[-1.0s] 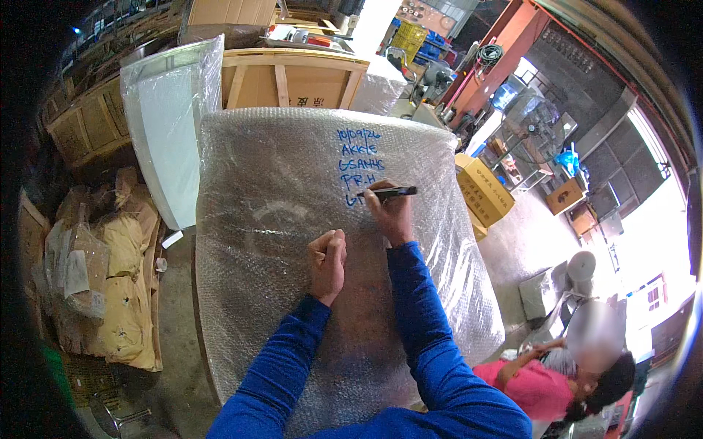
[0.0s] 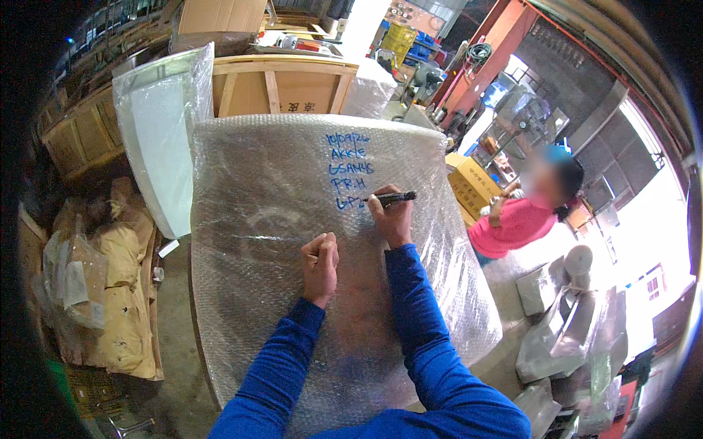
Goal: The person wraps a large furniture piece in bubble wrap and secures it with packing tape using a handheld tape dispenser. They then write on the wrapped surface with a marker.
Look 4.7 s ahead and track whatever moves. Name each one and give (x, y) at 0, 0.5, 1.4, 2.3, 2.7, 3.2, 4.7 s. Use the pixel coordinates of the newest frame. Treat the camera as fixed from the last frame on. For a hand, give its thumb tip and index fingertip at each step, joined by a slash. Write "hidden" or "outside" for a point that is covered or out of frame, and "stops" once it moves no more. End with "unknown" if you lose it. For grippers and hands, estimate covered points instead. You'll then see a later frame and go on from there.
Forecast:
black marker pen: (394, 198) (400, 193) (491, 359) (555, 357) (543, 288) (402, 229) hidden
left hand: (329, 235)/(328, 259) (327, 235)/(326, 260) (472, 358)/(458, 341) (551, 350)/(543, 353) (542, 285)/(534, 287) (410, 240)/(404, 245) (498, 145)/(500, 147)
right hand: (376, 198)/(378, 199) (379, 195)/(384, 198) (477, 363)/(480, 351) (547, 355)/(543, 352) (549, 290)/(546, 291) (501, 218)/(500, 216) (475, 179)/(476, 180)

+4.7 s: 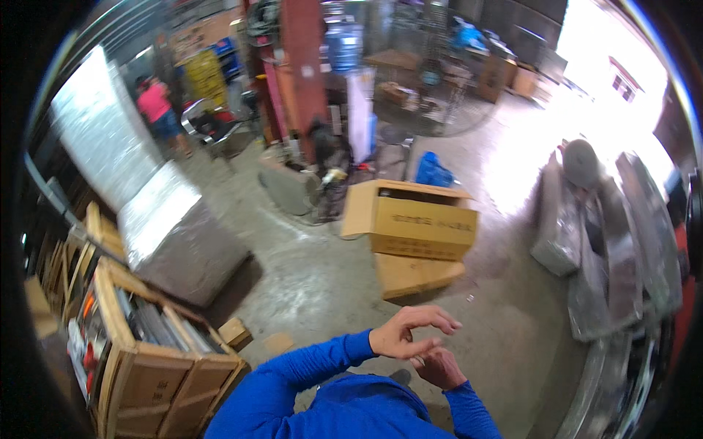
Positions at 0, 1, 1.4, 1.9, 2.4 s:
left hand: (429, 343)/(438, 339) (639, 197)/(637, 204) (618, 150)/(617, 156) (566, 94)/(567, 96) (515, 59)/(515, 63)
right hand: (415, 362)/(418, 355) (513, 387)/(511, 392) (545, 308)/(545, 311) (541, 183)/(541, 184) (508, 161)/(508, 163)

